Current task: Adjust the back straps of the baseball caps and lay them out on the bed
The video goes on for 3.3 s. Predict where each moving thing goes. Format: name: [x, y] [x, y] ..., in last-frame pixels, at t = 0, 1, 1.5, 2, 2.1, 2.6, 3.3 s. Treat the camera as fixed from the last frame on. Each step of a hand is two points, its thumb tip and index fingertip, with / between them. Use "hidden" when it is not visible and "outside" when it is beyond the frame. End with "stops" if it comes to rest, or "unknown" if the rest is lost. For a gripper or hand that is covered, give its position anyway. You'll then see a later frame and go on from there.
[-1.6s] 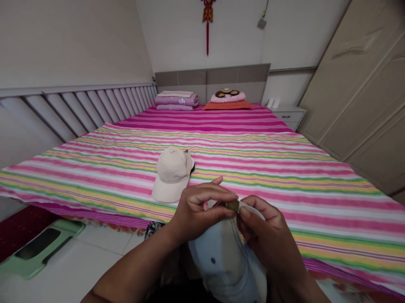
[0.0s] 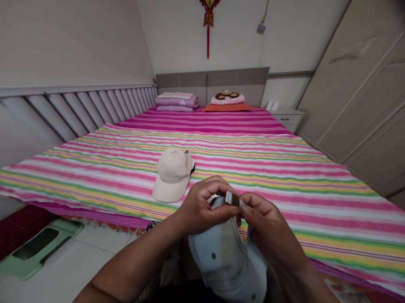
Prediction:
white baseball cap with dark polo logo: [226, 254] [228, 252] [235, 254] [237, 250] [236, 243] [264, 261] [264, 267]
left hand: [240, 210]/[239, 198] [231, 191]/[227, 197] [227, 198]/[220, 203] [239, 192]/[225, 196] [233, 184]/[220, 190] [239, 189]/[229, 194] [254, 213]/[246, 213]
right hand: [241, 204]/[239, 211] [241, 201]/[239, 199] [237, 213]/[242, 210] [253, 195]/[238, 192] [260, 192]/[243, 202] [270, 196]/[272, 210] [255, 219]/[249, 214]

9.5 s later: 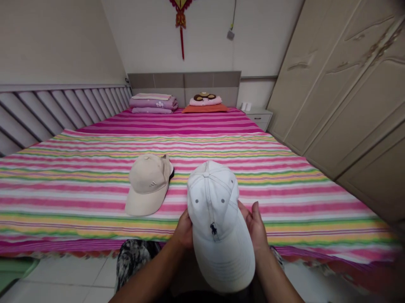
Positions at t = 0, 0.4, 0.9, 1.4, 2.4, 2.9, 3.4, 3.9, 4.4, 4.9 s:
white baseball cap with dark polo logo: [217, 221] [225, 228] [239, 235] [243, 227] [268, 182] stops
left hand: [200, 204]/[216, 205] [200, 199]/[214, 198] [209, 199]/[230, 203] [217, 190]/[235, 194] [261, 198]/[257, 192] [254, 203]/[251, 199] [186, 211]/[185, 209] [141, 217]/[141, 219] [139, 214]/[136, 219] [135, 213]/[133, 212]

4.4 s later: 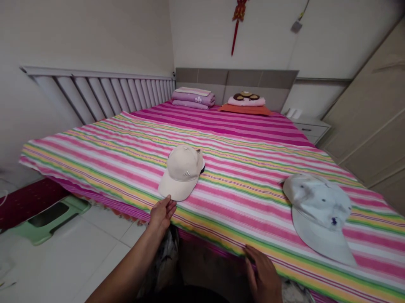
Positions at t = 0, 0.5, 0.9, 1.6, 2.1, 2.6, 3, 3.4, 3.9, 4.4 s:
beige baseball cap: [182, 171] [181, 170] [179, 164] [239, 232] [244, 249] [260, 273] [256, 285] [255, 292] [239, 290] [236, 293]
left hand: [170, 197]/[167, 200] [167, 194]/[167, 193] [174, 198]/[173, 192] [203, 228]/[212, 238] [208, 210]/[212, 205] [225, 226]/[231, 224] [241, 229]/[240, 228] [248, 236]/[251, 234] [253, 231]/[255, 230] [251, 235]/[253, 234]
right hand: [247, 261]/[245, 249] [244, 258]/[242, 248] [240, 249]/[236, 241] [269, 220]/[252, 212] [290, 241]/[269, 223] unknown

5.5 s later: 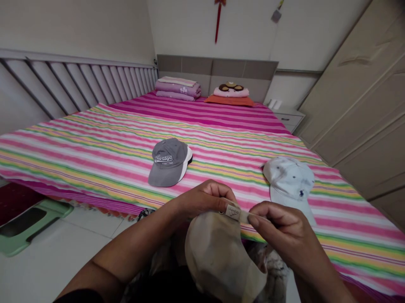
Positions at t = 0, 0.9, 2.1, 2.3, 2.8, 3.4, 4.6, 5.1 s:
beige baseball cap: [220, 257] [221, 257] [225, 260] [224, 260] [227, 241] [225, 242] [229, 255] [227, 257]
left hand: [235, 206]/[236, 209] [236, 222]/[238, 207] [242, 227]/[240, 210] [241, 225]/[238, 209] [252, 207]/[249, 189] [246, 209]/[242, 193] [234, 209]/[219, 210] [228, 213]/[211, 210]
right hand: [247, 216]/[249, 227] [248, 212]/[251, 224] [250, 215]/[250, 223] [251, 213]/[249, 220] [267, 190]/[255, 194] [258, 201]/[258, 210] [242, 223]/[245, 217] [244, 227]/[245, 222]

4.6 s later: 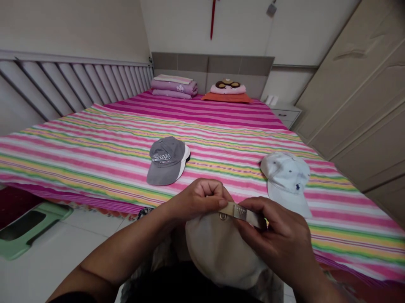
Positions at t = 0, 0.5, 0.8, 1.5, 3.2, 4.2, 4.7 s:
beige baseball cap: [225, 247] [223, 249] [222, 252] [239, 256] hidden hidden [231, 222]
left hand: [229, 203]/[215, 205] [223, 207]/[207, 206] [233, 211]/[234, 211] [226, 208]/[221, 207] unknown
right hand: [237, 216]/[240, 210] [240, 221]/[240, 215] [235, 221]/[235, 218] [263, 210]/[260, 218] unknown

